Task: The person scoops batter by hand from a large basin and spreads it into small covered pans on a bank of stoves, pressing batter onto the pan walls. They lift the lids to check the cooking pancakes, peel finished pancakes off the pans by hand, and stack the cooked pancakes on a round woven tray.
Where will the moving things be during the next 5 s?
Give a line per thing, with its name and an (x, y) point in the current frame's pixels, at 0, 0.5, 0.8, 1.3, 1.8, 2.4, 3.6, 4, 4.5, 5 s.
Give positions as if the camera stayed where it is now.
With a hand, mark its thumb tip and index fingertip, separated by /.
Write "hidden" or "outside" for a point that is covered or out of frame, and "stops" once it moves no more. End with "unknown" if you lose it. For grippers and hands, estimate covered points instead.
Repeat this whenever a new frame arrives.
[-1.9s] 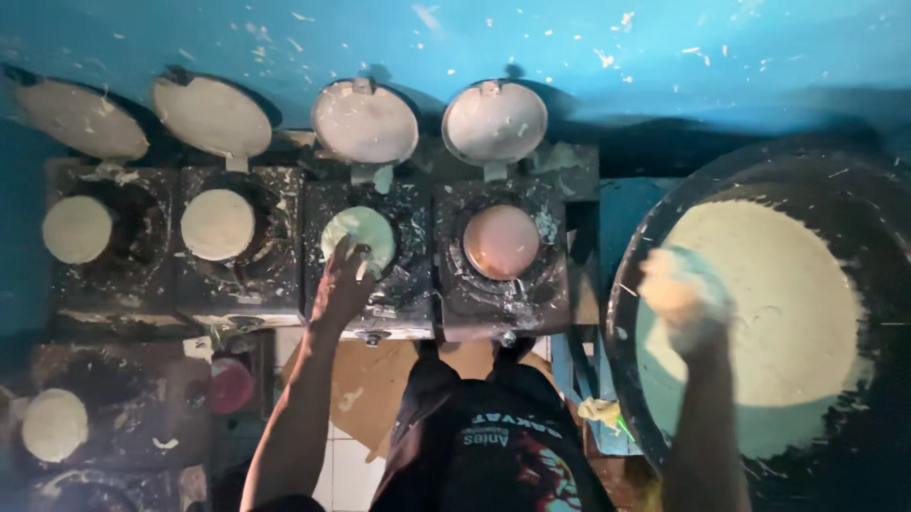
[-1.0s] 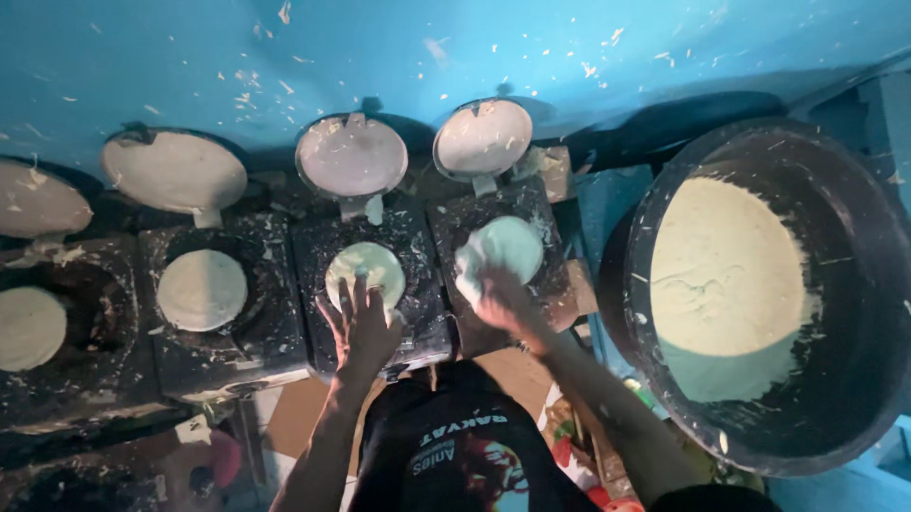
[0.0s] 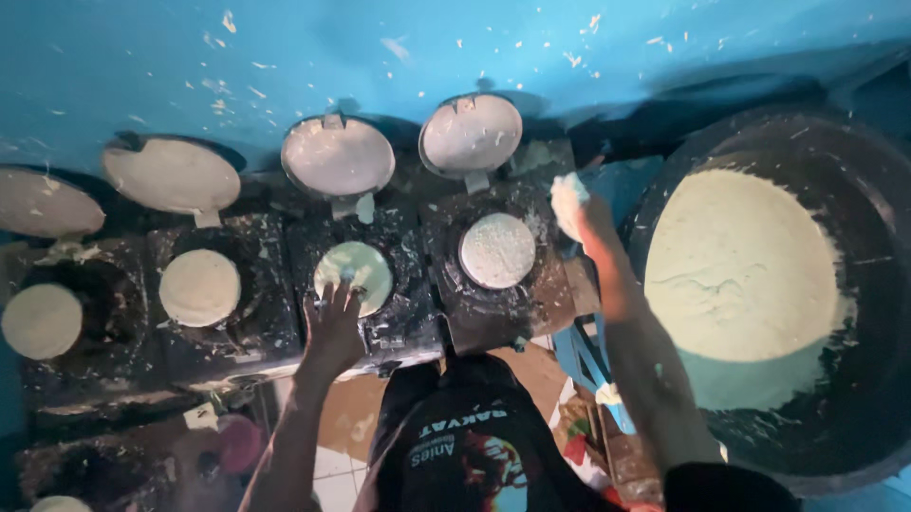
lump of sticky dough: (568, 203) (551, 285) (456, 305) (482, 351) (503, 326) (505, 315) (506, 289) (515, 316) (515, 315) (489, 320)
stack of thin pancakes: (352, 277) (358, 278) (362, 275) (363, 275) (354, 275) (348, 274) (349, 276) (349, 280) (351, 279) (378, 276)
left hand: (362, 339)/(357, 292) (341, 307)/(350, 296) (361, 309)/(354, 279) (371, 301)/(362, 276) (374, 299)/(353, 279) (393, 287)/(358, 267) (366, 283)/(350, 274) (314, 267)/(285, 244) (327, 281)/(288, 262) (372, 309)/(357, 286)
right hand: (561, 204)/(562, 192) (583, 274)/(560, 273) (464, 298)/(450, 293) (511, 321)/(475, 321) (510, 319)/(490, 301) (520, 305)/(492, 304) (520, 266)/(489, 270) (531, 284)/(493, 294) (532, 286)/(507, 290) (489, 294)/(487, 312)

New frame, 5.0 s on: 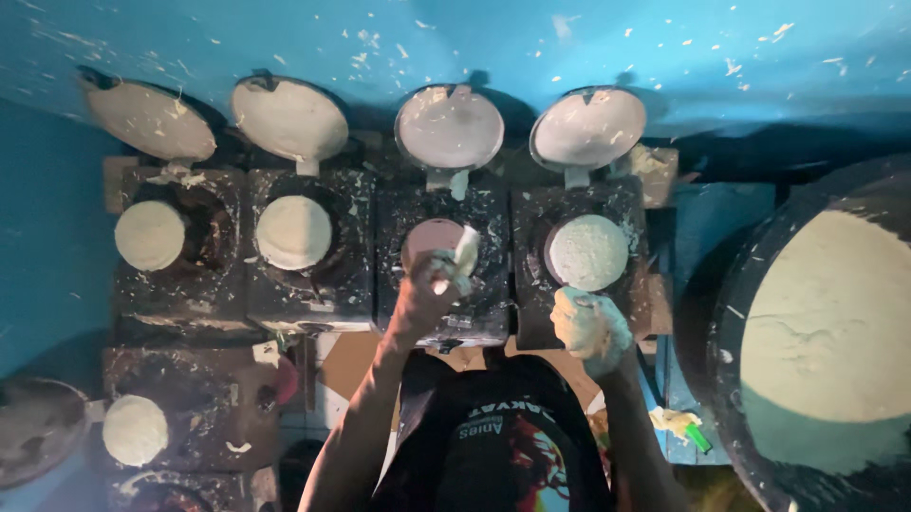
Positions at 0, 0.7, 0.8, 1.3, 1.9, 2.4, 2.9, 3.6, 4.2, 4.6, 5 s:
lump of sticky dough: (582, 321) (498, 298) (490, 288) (442, 262) (468, 247) (541, 215) (493, 249) (310, 221) (343, 193) (358, 196) (407, 151)
stack of thin pancakes: (464, 253) (299, 234) (294, 235) (299, 230) (295, 233) (289, 232) (261, 224) (104, 437) (131, 431) (90, 434) (50, 434)
left hand: (453, 285)/(443, 259) (297, 250)/(259, 221) (294, 257)/(245, 227) (339, 261)/(316, 232) (343, 263)/(319, 242) (340, 239)/(309, 228) (285, 232)/(273, 218) (157, 444)/(145, 424) (198, 457)/(180, 430) (152, 428)/(128, 409) (192, 258)/(163, 233)
right hand: (587, 295)/(582, 313) (508, 292)/(491, 284) (500, 272)/(493, 262) (423, 278)/(425, 257) (460, 243)/(466, 217) (535, 214)/(538, 194) (513, 227)/(488, 227) (294, 245)/(296, 232) (334, 235)/(345, 222) (349, 221)/(359, 208) (398, 173)/(411, 162)

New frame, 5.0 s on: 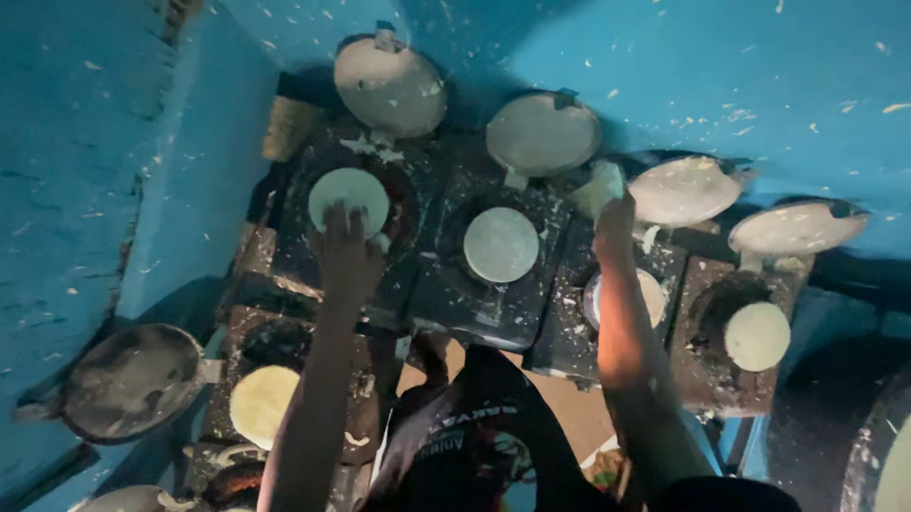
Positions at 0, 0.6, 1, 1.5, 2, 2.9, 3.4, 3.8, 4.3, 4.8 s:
lump of sticky dough: (601, 188) (550, 245) (442, 198) (353, 200) (354, 196) (389, 136) (324, 308) (257, 406) (266, 392) (263, 389)
stack of thin pancakes: (266, 404) (266, 404) (266, 404) (272, 397) (275, 391) (266, 397) outside outside outside outside
thin round pancake: (349, 202) (354, 179) (217, 275) hidden hidden hidden hidden hidden hidden hidden
left hand: (378, 236)/(360, 203) (356, 178)/(342, 169) (233, 316)/(212, 293) (324, 419)/(309, 404) (331, 400)/(298, 382) (324, 413)/(287, 392) outside outside outside/(255, 511) outside
right hand: (586, 206)/(595, 198) (566, 224)/(552, 218) (431, 195)/(419, 189) (348, 241)/(345, 219) (355, 230)/(357, 212) (385, 132)/(388, 118) (321, 314)/(294, 309) (256, 440)/(225, 429) (265, 430)/(246, 413) (257, 410)/(247, 394)

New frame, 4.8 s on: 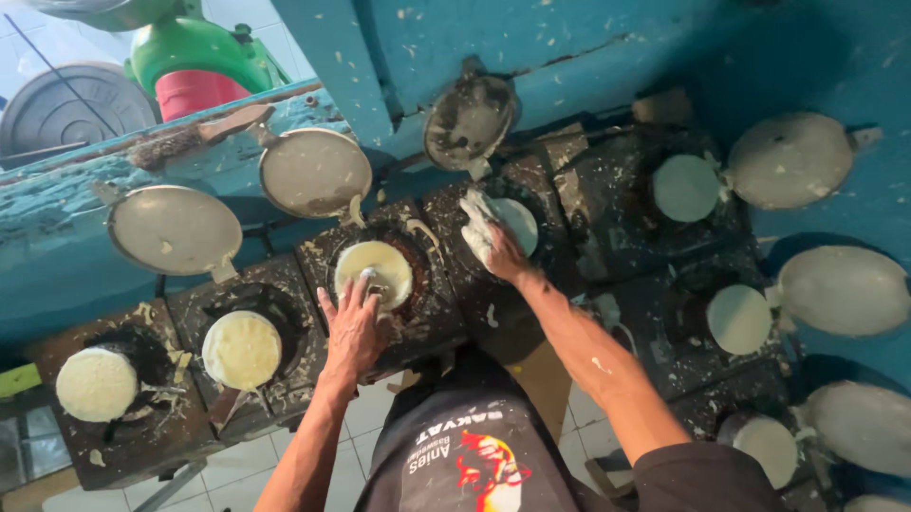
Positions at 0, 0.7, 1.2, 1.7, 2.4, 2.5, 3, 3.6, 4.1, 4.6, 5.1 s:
lump of sticky dough: (481, 228) (545, 222) (366, 267) (381, 263) (405, 250) (383, 264) (429, 251) (302, 328) (275, 327) (265, 325) (252, 326)
stack of thin pancakes: (373, 276) (343, 256) (230, 345) (241, 343) (246, 341) (247, 341) (241, 344) (26, 342) (96, 377) (83, 376) (69, 378)
left hand: (385, 321)/(376, 298) (331, 284)/(325, 266) (257, 378)/(249, 355) (265, 381)/(265, 353) (253, 399)/(259, 360) (252, 402)/(261, 356) (248, 387)/(251, 359) (62, 380)/(47, 356) (159, 422)/(137, 394) (154, 406)/(132, 384) (143, 393)/(122, 377)
right hand: (466, 234)/(464, 218) (562, 198)/(542, 193) (344, 283)/(339, 256) (358, 288)/(362, 250) (366, 263)/(388, 239) (356, 284)/(369, 255) (462, 211)/(420, 218) (301, 331)/(286, 321) (265, 353)/(262, 311) (240, 331)/(253, 297) (230, 345)/(237, 315)

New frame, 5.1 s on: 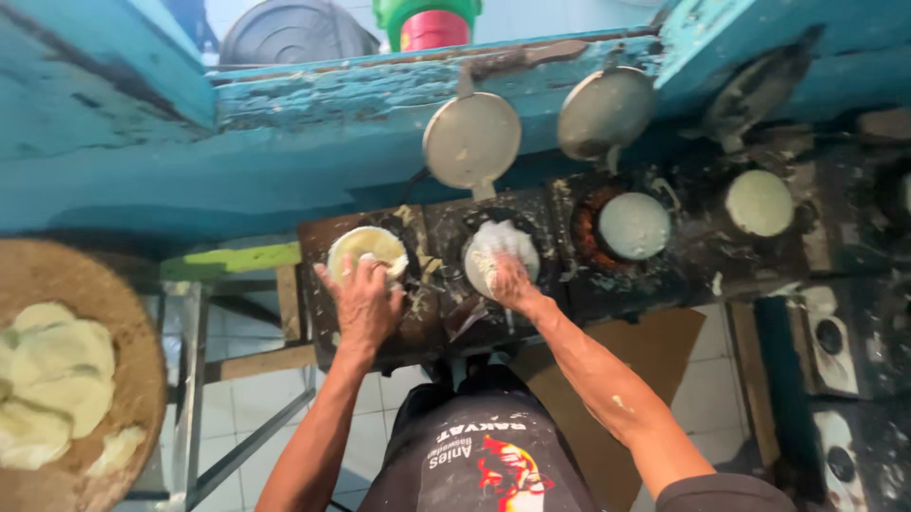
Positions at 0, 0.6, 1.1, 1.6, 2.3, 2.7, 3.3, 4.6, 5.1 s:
lump of sticky dough: (500, 250) (582, 236) (498, 295) (421, 304) (379, 312) (405, 277) (385, 252) (459, 255) (567, 376)
stack of thin pancakes: (367, 256) (365, 264) (257, 266) outside outside (21, 356) (34, 371) (34, 371) hidden
left hand: (398, 290)/(384, 271) (389, 297)/(381, 279) (230, 285)/(245, 276) outside outside (42, 345)/(3, 335) (290, 285)/(329, 272) (289, 309)/(317, 296) (393, 381)/(391, 368)
right hand: (482, 263)/(480, 239) (608, 207)/(563, 207) (514, 258)/(480, 266) (425, 264)/(395, 274) (376, 310)/(369, 302) (398, 284)/(384, 266) (365, 278)/(370, 239) (454, 233)/(433, 230) (582, 349)/(551, 341)

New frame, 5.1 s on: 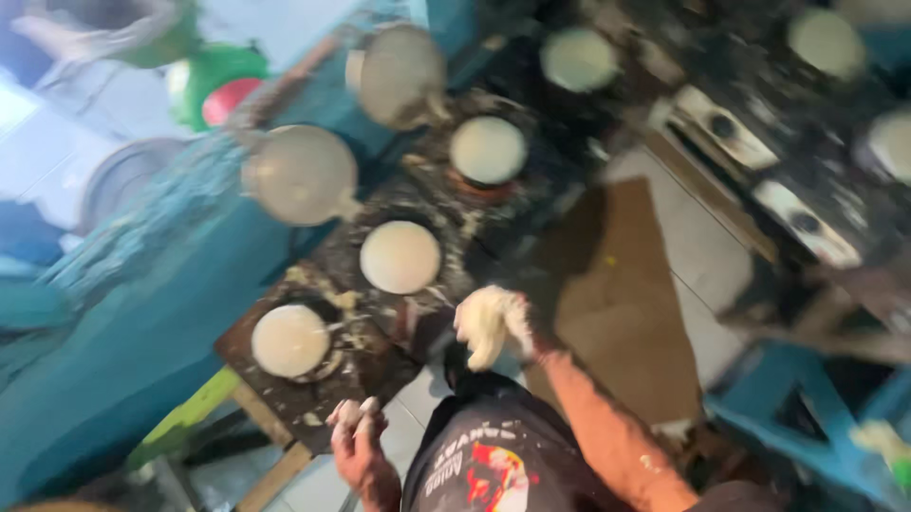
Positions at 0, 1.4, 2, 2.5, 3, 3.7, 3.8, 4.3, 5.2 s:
lump of sticky dough: (487, 321) outside hidden hidden hidden hidden hidden hidden hidden
left hand: (373, 424)/(365, 413) (877, 327)/(882, 325) (810, 339)/(803, 334) (789, 305)/(784, 304) (790, 301)/(790, 299) (788, 309)/(780, 302) (789, 309)/(782, 302) (802, 310)/(791, 305) outside
right hand: (482, 291)/(456, 301) outside (904, 345)/outside (900, 335)/outside (899, 339)/(910, 338) (902, 337)/outside (905, 337)/outside (901, 339)/outside outside

